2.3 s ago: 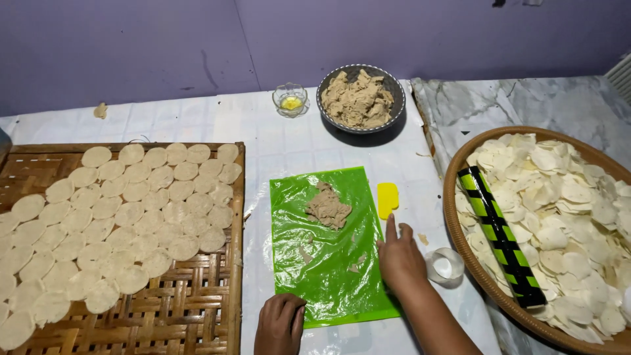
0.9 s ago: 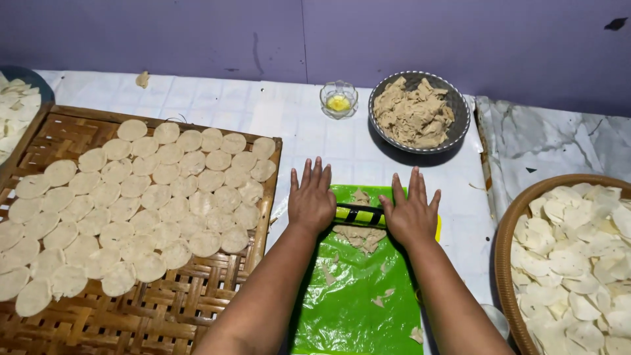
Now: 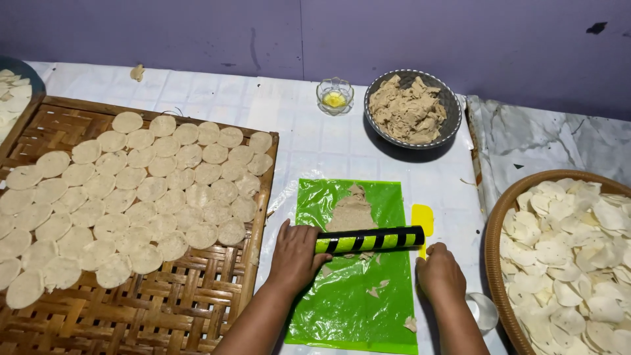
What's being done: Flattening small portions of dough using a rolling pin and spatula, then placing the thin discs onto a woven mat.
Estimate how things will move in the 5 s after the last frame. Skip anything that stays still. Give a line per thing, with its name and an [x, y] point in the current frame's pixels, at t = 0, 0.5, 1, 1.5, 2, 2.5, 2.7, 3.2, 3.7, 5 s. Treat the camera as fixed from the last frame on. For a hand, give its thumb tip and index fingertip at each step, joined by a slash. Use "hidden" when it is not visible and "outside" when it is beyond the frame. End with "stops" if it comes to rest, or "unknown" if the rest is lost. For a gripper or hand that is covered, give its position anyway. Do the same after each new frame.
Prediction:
green and black striped rolling pin: [359, 241] [306, 211] [324, 225] [349, 228] [349, 204] [356, 247] [358, 256] [353, 214] [352, 199] [356, 248]
yellow spatula: [423, 233] [393, 207] [427, 238] [451, 264] stops
left hand: [332, 256]/[318, 234] [280, 244]/[260, 222] [293, 249]/[277, 222] [335, 225]/[325, 203] [321, 178]/[321, 158] [319, 257]/[315, 229] [316, 272]/[312, 243] [328, 190]/[319, 173] [323, 166]/[318, 147] [327, 225]/[322, 201]
right hand: [421, 261]/[431, 254] [400, 209]/[400, 208] [438, 254]/[436, 242] [370, 214]/[384, 200] [368, 176]/[374, 165] [371, 252]/[386, 224] [375, 273]/[386, 241] [367, 189]/[375, 172] [366, 165]/[377, 155] [379, 221]/[387, 204]

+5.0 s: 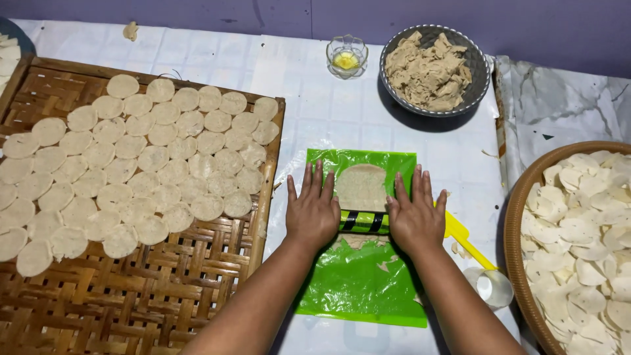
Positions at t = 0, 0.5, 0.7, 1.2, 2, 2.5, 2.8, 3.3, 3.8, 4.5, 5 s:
green and black striped rolling pin: [365, 222] [365, 264] [364, 281] [368, 221] [363, 249] [362, 276] stops
left hand: [335, 198]/[331, 173] [332, 294]/[329, 260] [324, 299]/[324, 271] [340, 238]/[329, 210] [330, 252]/[325, 223] [325, 298]/[322, 277] stops
right hand: [390, 195]/[399, 177] [394, 293]/[410, 260] [401, 311]/[408, 280] [396, 238]/[406, 210] [388, 260]/[412, 228] [395, 277]/[397, 271] [373, 261]/[377, 257] [375, 257]/[377, 258] [393, 262]/[399, 263] [370, 255]/[375, 258] [374, 256]/[374, 258]

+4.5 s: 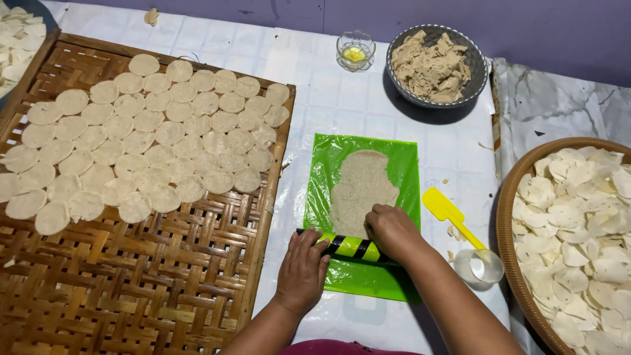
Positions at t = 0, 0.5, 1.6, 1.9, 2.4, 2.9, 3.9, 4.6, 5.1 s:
green and black striped rolling pin: [363, 249] [363, 251] [367, 250] [361, 243] [367, 213] [363, 241] [359, 244] stops
yellow spatula: [455, 218] [455, 218] [455, 218] [455, 218] [455, 218] [457, 187] [425, 184] [468, 116] [463, 70]
green plastic-covered mat: [364, 215] [364, 215] [364, 215] [364, 215] [364, 215] [364, 215] [360, 209] [359, 200] [359, 200]
beige dough sheet: [363, 198] [363, 198] [363, 198] [363, 198] [363, 198] [363, 198] [362, 192] [367, 186] [367, 186]
left hand: [328, 256]/[325, 241] [329, 257]/[325, 242] [325, 255]/[329, 228] [329, 239]/[332, 211] [346, 180]/[339, 160] [343, 247]/[332, 210] [314, 178]/[309, 186] [325, 150]/[312, 137] [397, 89]/[379, 77]
right hand: [369, 225]/[374, 228] [374, 225]/[373, 227] [435, 289]/[442, 281] [403, 261]/[417, 234] [441, 194]/[450, 174] [458, 194]/[455, 198] [415, 191]/[417, 195] [468, 125]/[465, 124] [461, 72]/[459, 74]

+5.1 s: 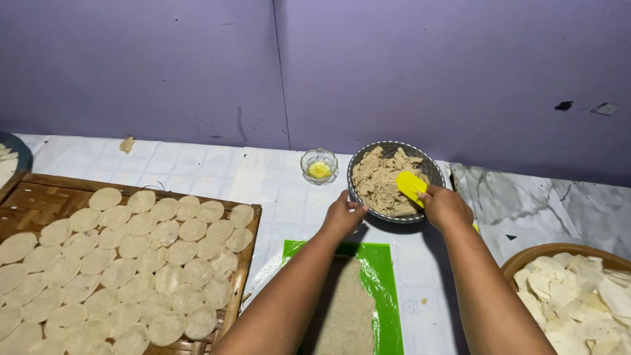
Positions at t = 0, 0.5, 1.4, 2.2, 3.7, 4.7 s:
green and black striped rolling pin: outside outside outside outside outside [363, 314]
yellow spatula: [426, 198] [396, 190] [375, 197] [392, 219] [456, 333] [456, 333]
scoop of beige dough: hidden hidden [363, 187] [376, 193] [380, 290] [380, 290]
left hand: [366, 207]/[347, 192] [362, 201]/[340, 182] [361, 203]/[336, 186] [362, 226]/[345, 207] outside [343, 318]/[336, 285]
right hand: [426, 195]/[426, 194] [395, 187]/[393, 189] [378, 189]/[375, 196] [395, 210]/[395, 222] outside [393, 303]/[412, 281]

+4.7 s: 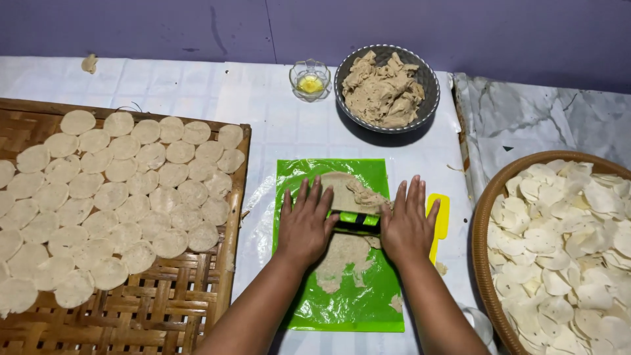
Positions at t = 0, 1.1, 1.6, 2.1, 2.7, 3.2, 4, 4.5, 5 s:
green and black striped rolling pin: [355, 222] [359, 191] [359, 216] [362, 233] [355, 275] [356, 270] [357, 229] [355, 205] [362, 232]
left hand: [338, 215]/[331, 189] [337, 161]/[328, 141] [331, 213]/[329, 190] [334, 204]/[329, 179] [323, 290]/[317, 258] [329, 280]/[319, 249] [335, 225]/[321, 200] [328, 178]/[320, 157] [324, 204]/[315, 188]
right hand: [385, 202]/[403, 184] [382, 158]/[396, 147] [383, 212]/[403, 194] [394, 202]/[403, 185] [383, 296]/[412, 267] [380, 281]/[401, 254] [377, 221]/[401, 203] [376, 178]/[392, 162] [397, 199]/[411, 189]

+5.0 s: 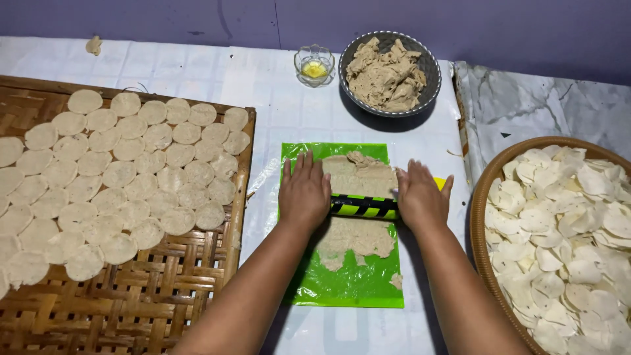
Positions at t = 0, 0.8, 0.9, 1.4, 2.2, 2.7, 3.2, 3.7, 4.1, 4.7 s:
green and black striped rolling pin: [363, 207] [359, 252] [360, 263] [359, 271] [361, 213] [362, 186] [361, 178] [361, 172] [362, 152] [364, 146]
left hand: [328, 177]/[319, 163] [329, 252]/[323, 223] [325, 271]/[318, 239] [332, 247]/[322, 219] [331, 227]/[332, 200] [342, 180]/[332, 158] [343, 177]/[332, 154] [339, 158]/[328, 139] [335, 113]/[325, 95] [331, 112]/[324, 94]
right hand: [398, 172]/[411, 166] [386, 256]/[404, 230] [385, 279]/[408, 246] [389, 251]/[400, 226] [388, 227]/[399, 197] [387, 171]/[387, 163] [389, 154]/[390, 154] [380, 159]/[402, 147] [380, 119]/[395, 122] [428, 110]/[431, 106]

